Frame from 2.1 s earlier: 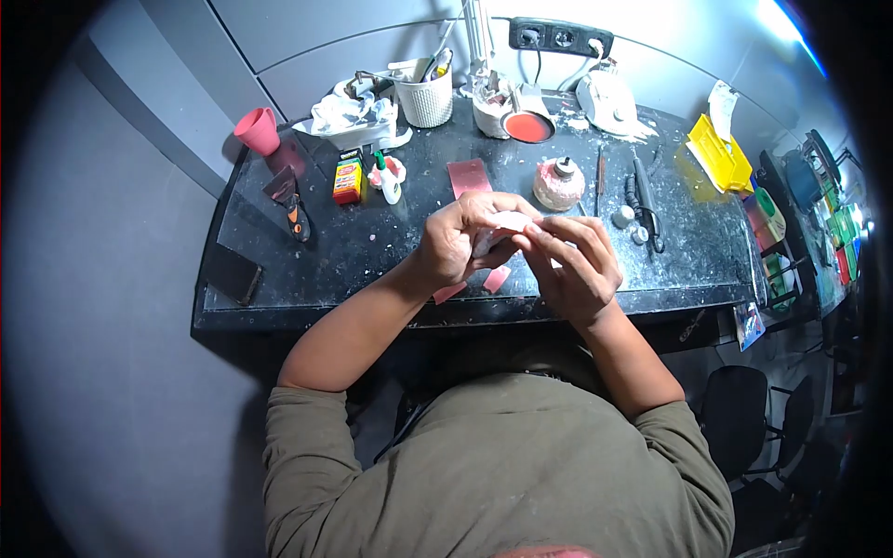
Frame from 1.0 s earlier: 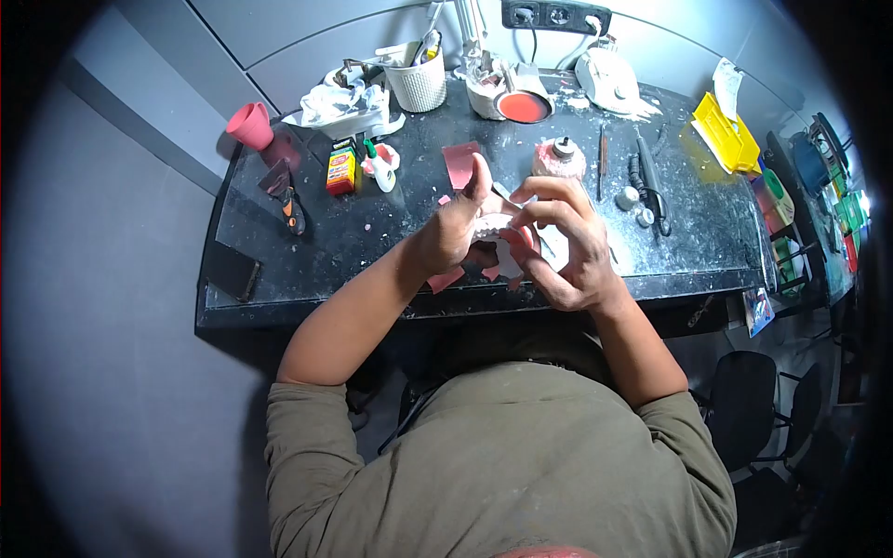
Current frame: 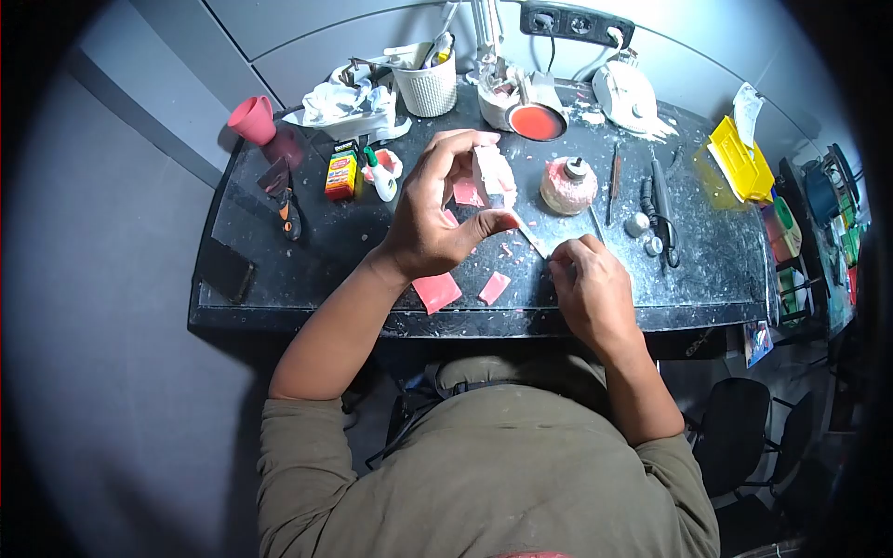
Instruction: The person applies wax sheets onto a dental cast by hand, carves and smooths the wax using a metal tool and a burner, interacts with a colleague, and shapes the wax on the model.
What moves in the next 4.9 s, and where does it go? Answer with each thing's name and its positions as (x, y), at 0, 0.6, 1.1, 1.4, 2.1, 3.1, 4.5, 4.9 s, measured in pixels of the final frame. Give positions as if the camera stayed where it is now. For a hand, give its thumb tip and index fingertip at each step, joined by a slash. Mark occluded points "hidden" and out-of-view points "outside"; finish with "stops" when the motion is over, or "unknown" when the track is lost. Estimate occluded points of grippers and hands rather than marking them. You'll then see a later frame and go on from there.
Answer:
white dental cast with pink wax: (493, 176) (490, 172) (490, 189) (497, 202) (490, 199) (508, 208) (491, 258) (489, 262)
flat-handled metal scalpel: (534, 241) (548, 245) (619, 240) (599, 249) (558, 255) (587, 224) (507, 249) (505, 253)
left hand: (518, 225)/(491, 139) (514, 216)/(486, 133) (521, 226)/(475, 154) (532, 234)/(485, 173) (526, 227)/(480, 179) (498, 191)/(543, 178) (481, 236)/(510, 183) (495, 258)/(487, 173)
right hand: (558, 266)/(562, 264) (572, 260)/(568, 241) (620, 233)/(614, 223) (561, 243)/(568, 216) (539, 236)/(539, 215) (606, 224)/(602, 203) (535, 276)/(540, 259) (542, 282)/(543, 268)

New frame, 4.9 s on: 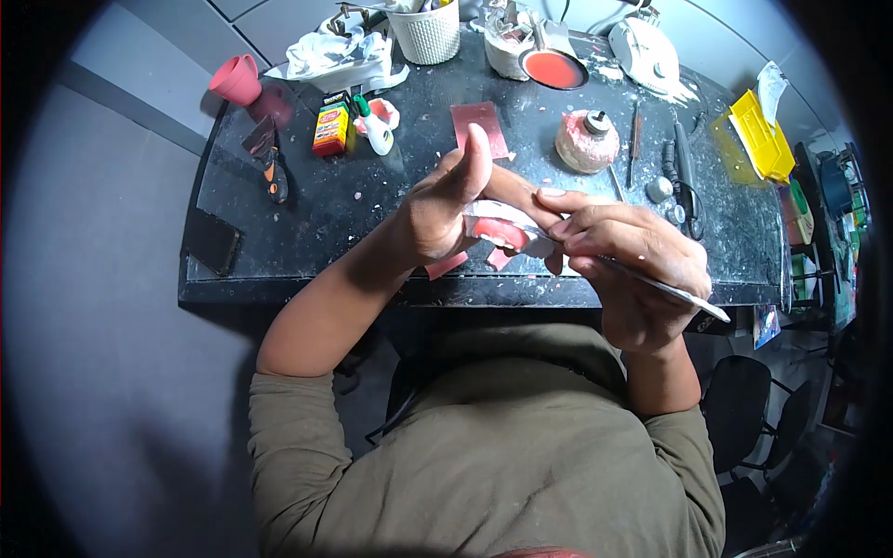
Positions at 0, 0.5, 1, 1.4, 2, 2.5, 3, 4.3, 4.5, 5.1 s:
white dental cast with pink wax: (505, 227) (508, 226) (509, 228) (518, 210) (503, 172) (500, 165) (506, 169) (498, 183) (497, 188) (495, 204)
flat-handled metal scalpel: (625, 271) (618, 266) (614, 267) (689, 214) (617, 236) (607, 246) (622, 225) (674, 223) (628, 264) (622, 264)
left hand: (511, 222)/(507, 117) (511, 211)/(493, 99) (517, 240)/(469, 98) (475, 138)/(562, 221) (436, 180)/(525, 145) (439, 183)/(519, 138) (460, 185)/(521, 140) (372, 123)/(549, 166) (381, 128)/(543, 174) (405, 164)/(532, 196)
right hand: (568, 252)/(572, 238) (558, 245)/(565, 234) (561, 241)/(565, 229) (672, 195)/(660, 170) (557, 199)/(556, 179) (547, 201)/(546, 183) (555, 191)/(556, 170) (629, 226)/(629, 202) (565, 229)/(579, 203) (558, 230)/(559, 216)

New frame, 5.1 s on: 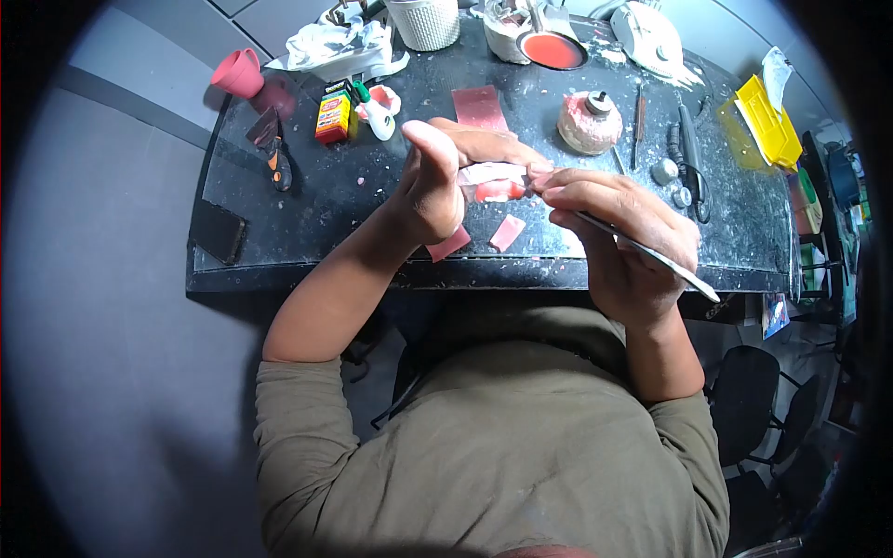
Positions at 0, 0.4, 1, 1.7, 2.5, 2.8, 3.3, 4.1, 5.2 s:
white dental cast with pink wax: (493, 181) (494, 179) (493, 173) (493, 171) (499, 159) (494, 159) (494, 161) (500, 158) (499, 184)
flat-handled metal scalpel: (624, 240) (627, 244) (601, 273) (610, 267) (582, 276) (574, 266) (623, 238) (621, 236) (678, 208)
left hand: (398, 141)/(533, 176) (392, 131)/(535, 174) (377, 111)/(546, 155) (384, 120)/(543, 153) (406, 119)/(536, 127) (391, 106)/(538, 129) (405, 161)/(526, 126) (433, 176)/(520, 121) (367, 97)/(549, 193)
right hand: (558, 206)/(556, 192) (560, 209)/(560, 193) (541, 214)/(553, 191) (548, 208)/(554, 188) (544, 205)/(548, 187) (539, 200)/(547, 182) (557, 184)/(560, 172) (552, 184)/(557, 169) (622, 209)/(626, 183)

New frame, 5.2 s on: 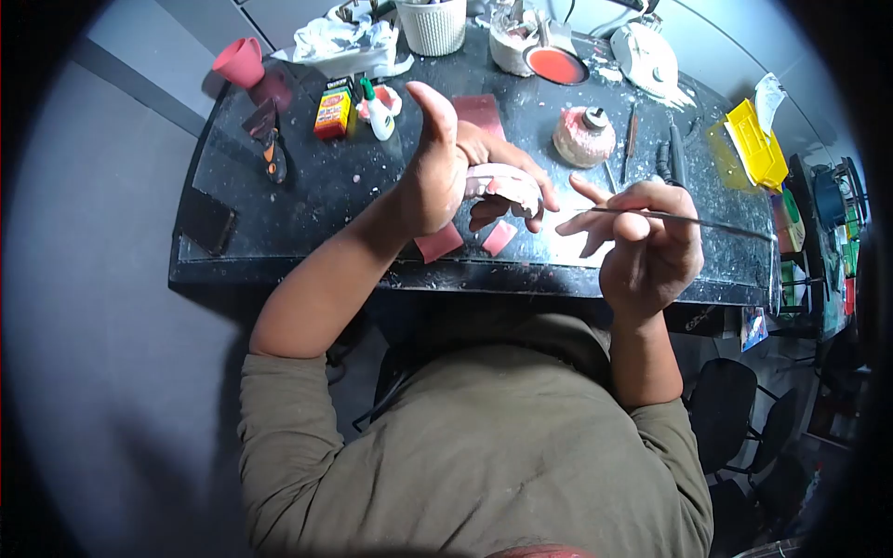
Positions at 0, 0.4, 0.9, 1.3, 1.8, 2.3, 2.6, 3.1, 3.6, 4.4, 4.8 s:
white dental cast with pink wax: (502, 188) (500, 206) (497, 210) (500, 221) (504, 180) (496, 167) (496, 166) (491, 208) (489, 213) (497, 217) (503, 214)
flat-handled metal scalpel: (670, 219) (599, 243) (597, 241) (603, 272) (659, 216) (594, 248) (596, 247) (668, 259) (593, 258) (602, 266) (644, 253)
left hand: (385, 92)/(546, 200) (409, 106)/(542, 210) (405, 129)/(530, 208) (415, 91)/(534, 232) (448, 158)/(535, 179) (488, 164)/(516, 155) (487, 167)/(514, 153) (350, 163)/(538, 215) (408, 159)/(542, 202) (379, 111)/(539, 222) (408, 117)/(543, 242)
right hand: (617, 218)/(623, 194) (544, 230)/(542, 211) (546, 227)/(540, 213) (554, 221)/(542, 213) (640, 209)/(627, 179) (536, 205)/(539, 186) (533, 206)/(536, 185) (642, 279)/(637, 220) (544, 237)/(537, 221) (546, 229)/(538, 217) (598, 209)/(593, 189)

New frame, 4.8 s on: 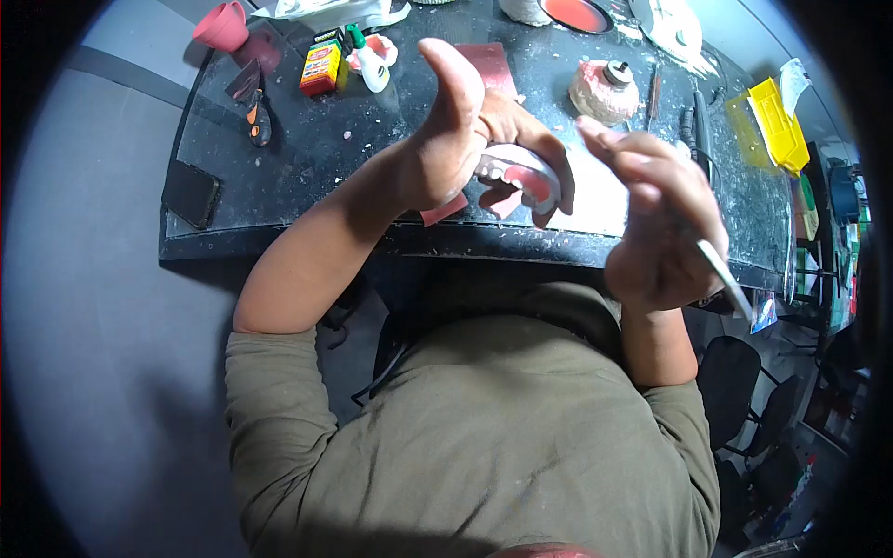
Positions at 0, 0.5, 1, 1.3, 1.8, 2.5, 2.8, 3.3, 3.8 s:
white dental cast with pink wax: (519, 174) (515, 116) (513, 105) (512, 104) (504, 92) (519, 86) (563, 103) (553, 93) (550, 95)
flat-handled metal scalpel: (688, 234) (650, 223) (634, 225) (632, 219) (640, 190) (697, 158) (682, 186) (657, 229) (644, 224)
left hand: (397, 52)/(562, 207) (414, 148)/(542, 93) (479, 97)/(531, 96) (493, 96)/(521, 100) (412, 37)/(533, 89) (502, 52)/(539, 43) (555, 119)/(562, 66) (549, 120)/(563, 76) (542, 116)/(560, 79)
right hand: (635, 175)/(631, 150) (578, 168)/(587, 150) (560, 167)/(561, 143) (557, 159)/(559, 139) (565, 163)/(572, 143) (644, 149)/(628, 141) (633, 132)/(639, 117) (611, 142)/(635, 118) (603, 138)/(619, 118)

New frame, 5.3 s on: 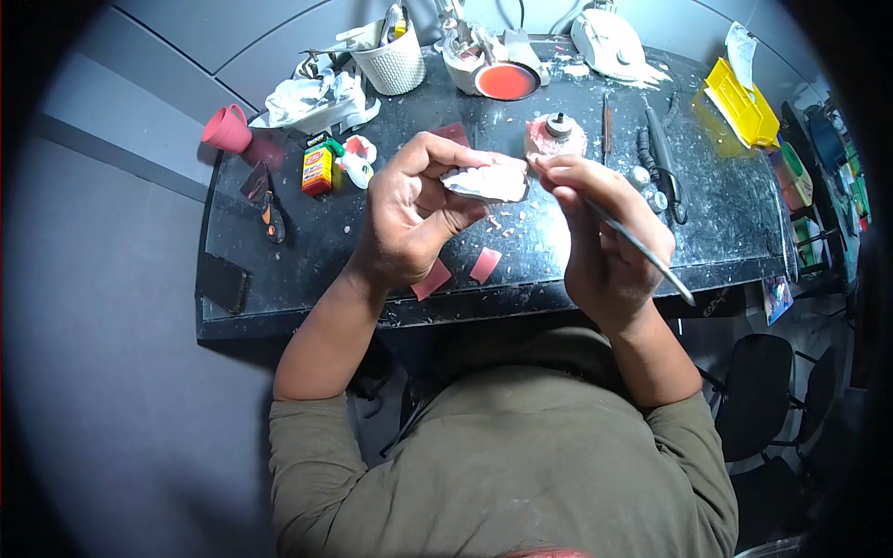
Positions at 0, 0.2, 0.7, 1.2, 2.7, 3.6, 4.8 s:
white dental cast with pink wax: (487, 181) (484, 181) (484, 183) (470, 195) (460, 201) (366, 150) (407, 134)
flat-handled metal scalpel: (619, 232) (631, 242) (602, 265) (616, 228) (595, 222) (727, 157) (653, 185)
left hand: (483, 202)/(483, 162) (476, 202)/(478, 163) (485, 212)/(477, 160) (442, 154)/(493, 150) (441, 155)/(489, 167) (346, 118)/(397, 114) (353, 106)/(431, 106)
right hand: (557, 188)/(556, 177) (573, 191)/(583, 174) (532, 211)/(541, 192) (545, 218)/(545, 200) (534, 222)/(525, 201) (705, 185)/(708, 205) (539, 175)/(575, 131)

